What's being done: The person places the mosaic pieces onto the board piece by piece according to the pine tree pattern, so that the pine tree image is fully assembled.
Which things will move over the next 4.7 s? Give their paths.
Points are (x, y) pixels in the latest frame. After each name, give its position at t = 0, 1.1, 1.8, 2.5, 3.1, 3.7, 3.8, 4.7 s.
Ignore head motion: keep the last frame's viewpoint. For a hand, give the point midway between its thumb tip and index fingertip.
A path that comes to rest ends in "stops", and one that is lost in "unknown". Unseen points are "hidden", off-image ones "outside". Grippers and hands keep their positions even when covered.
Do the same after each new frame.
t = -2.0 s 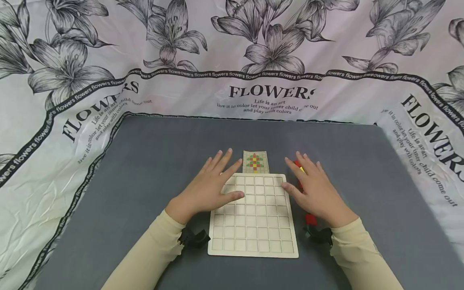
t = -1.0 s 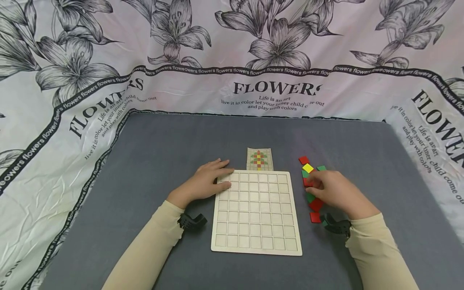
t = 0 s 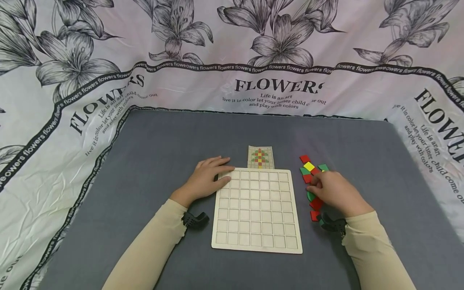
right hand: (313, 191) (295, 183) (264, 174) (256, 175) (255, 176) (256, 178) (257, 177) (289, 158)

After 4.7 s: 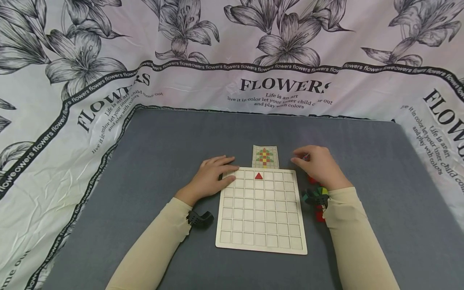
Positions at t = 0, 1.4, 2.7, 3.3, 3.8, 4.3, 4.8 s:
red square tile: hidden (307, 159) (277, 169) (263, 181) (261, 185) stops
right hand: (294, 158) (310, 160) (280, 171) (266, 183) (264, 185) (262, 185) (265, 183)

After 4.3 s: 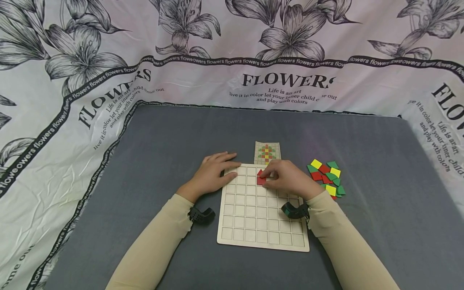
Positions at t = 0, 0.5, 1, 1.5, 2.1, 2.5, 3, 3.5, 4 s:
green quarter-circle tile: (312, 168) (312, 168) (312, 168) (312, 168) (310, 168) (309, 169) (306, 170) (306, 169) (285, 172)
right hand: (264, 182) (267, 180) (292, 164) (308, 167) (310, 169) (307, 170) (304, 171) (305, 170) (287, 173)

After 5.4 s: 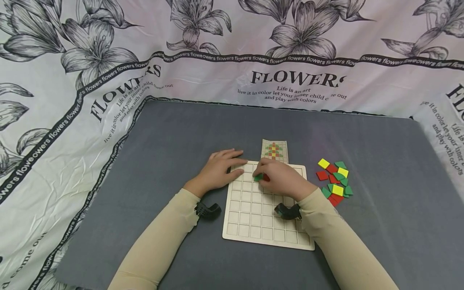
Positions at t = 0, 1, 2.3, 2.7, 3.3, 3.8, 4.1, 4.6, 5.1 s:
green quarter-circle tile: (339, 176) (339, 176) (339, 176) (339, 176) (339, 176) (339, 176) (340, 176) (338, 176) (327, 178)
right hand: (260, 179) (259, 180) (279, 174) (295, 172) (318, 175) (332, 176) (337, 178) (335, 178) (328, 176)

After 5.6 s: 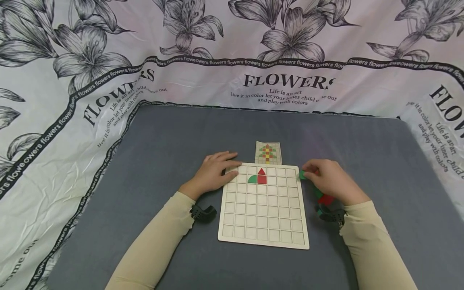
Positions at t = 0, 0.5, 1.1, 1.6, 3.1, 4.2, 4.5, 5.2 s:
green quarter-circle tile: (302, 175) (286, 176) (273, 180) stops
right hand: (304, 173) (289, 174) (276, 178) (274, 179) (277, 179) (316, 167) stops

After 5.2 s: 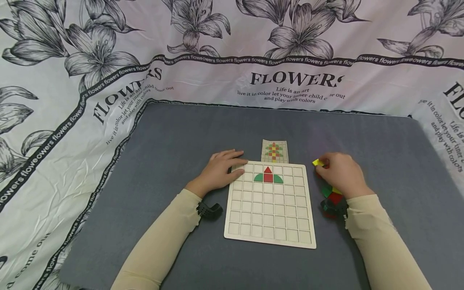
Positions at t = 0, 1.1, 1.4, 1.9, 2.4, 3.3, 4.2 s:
yellow square tile: (318, 163) (298, 170) (291, 172) (278, 179) (268, 190) stops
right hand: (321, 164) (301, 172) (295, 175) (282, 183) (273, 193) stops

